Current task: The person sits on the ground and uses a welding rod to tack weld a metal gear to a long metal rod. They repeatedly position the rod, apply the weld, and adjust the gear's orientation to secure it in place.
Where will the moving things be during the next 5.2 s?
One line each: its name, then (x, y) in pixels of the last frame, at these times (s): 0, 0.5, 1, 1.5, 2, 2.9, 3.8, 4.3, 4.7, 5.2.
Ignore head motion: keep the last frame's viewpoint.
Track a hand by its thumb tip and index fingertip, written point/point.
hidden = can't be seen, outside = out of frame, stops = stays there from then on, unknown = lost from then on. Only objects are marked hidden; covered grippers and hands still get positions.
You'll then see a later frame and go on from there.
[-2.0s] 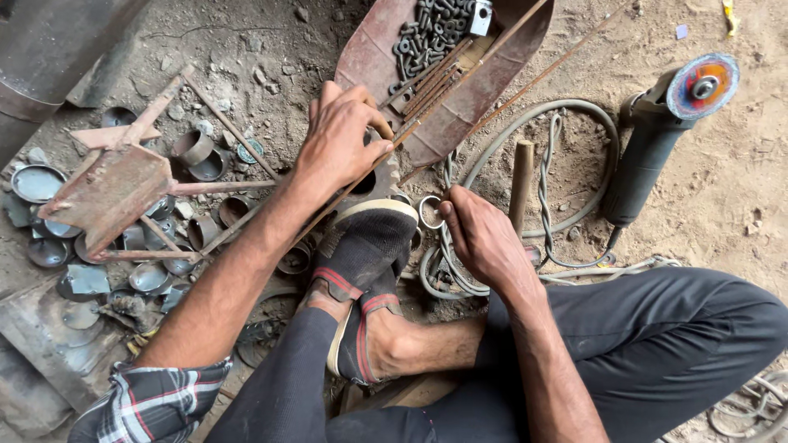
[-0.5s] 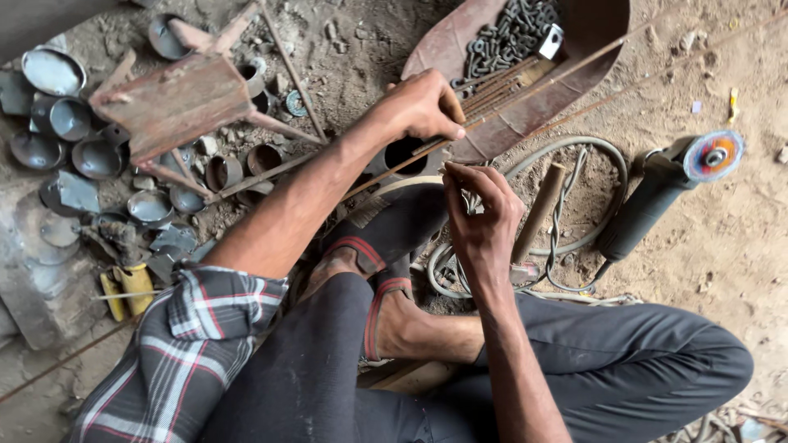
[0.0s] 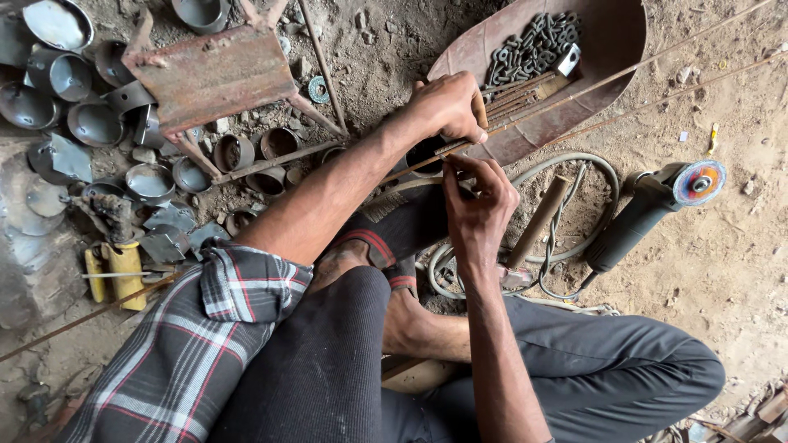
long thin rusty metal rod: (458, 144) (463, 144) (462, 144) (463, 143) (462, 142) (461, 141) (460, 142) (438, 160) (432, 162) (414, 132)
short rusty rod piece: (461, 144) (462, 144) (461, 143) (462, 142) (462, 141) (462, 140) (460, 141) (413, 165) (368, 188) (350, 162)
small white chalk piece: (443, 158) (449, 158) (446, 158) (446, 157) (439, 155) hidden hidden (460, 167) (450, 150) (427, 131)
left hand: (482, 143)/(478, 129) (483, 142)/(478, 131) (484, 140)/(479, 128) (486, 138)/(482, 127) (485, 140)/(479, 128) (486, 140)/(480, 126) (484, 133)/(482, 122) (387, 176)/(373, 166) (389, 189)/(377, 182) (374, 163)/(358, 160)
right hand: (445, 166)/(452, 157) (452, 169)/(456, 158) (449, 168)/(452, 157) (449, 168)/(451, 156) (444, 161)/(444, 153) (444, 160)/(445, 155) (451, 163)/(451, 157) (461, 174)/(466, 163) (456, 159)/(460, 158) (432, 139)/(435, 140)

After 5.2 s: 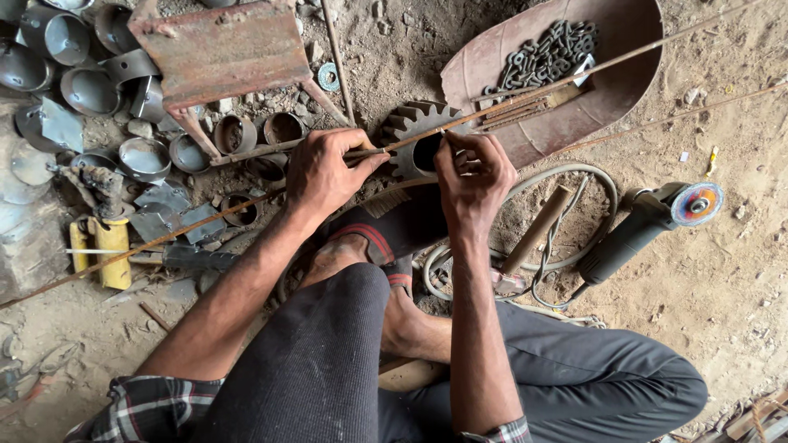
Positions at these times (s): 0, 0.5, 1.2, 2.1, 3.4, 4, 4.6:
long thin rusty metal rod: (431, 132) (429, 131) (427, 130) (427, 132) (429, 131) (456, 129) (449, 141)
right hand: (447, 141)/(450, 142) (444, 141)/(445, 139) (443, 141)/(444, 140) (452, 132)/(454, 125) (469, 129)/(466, 125) (533, 283)/(530, 268) (530, 304)/(524, 293)

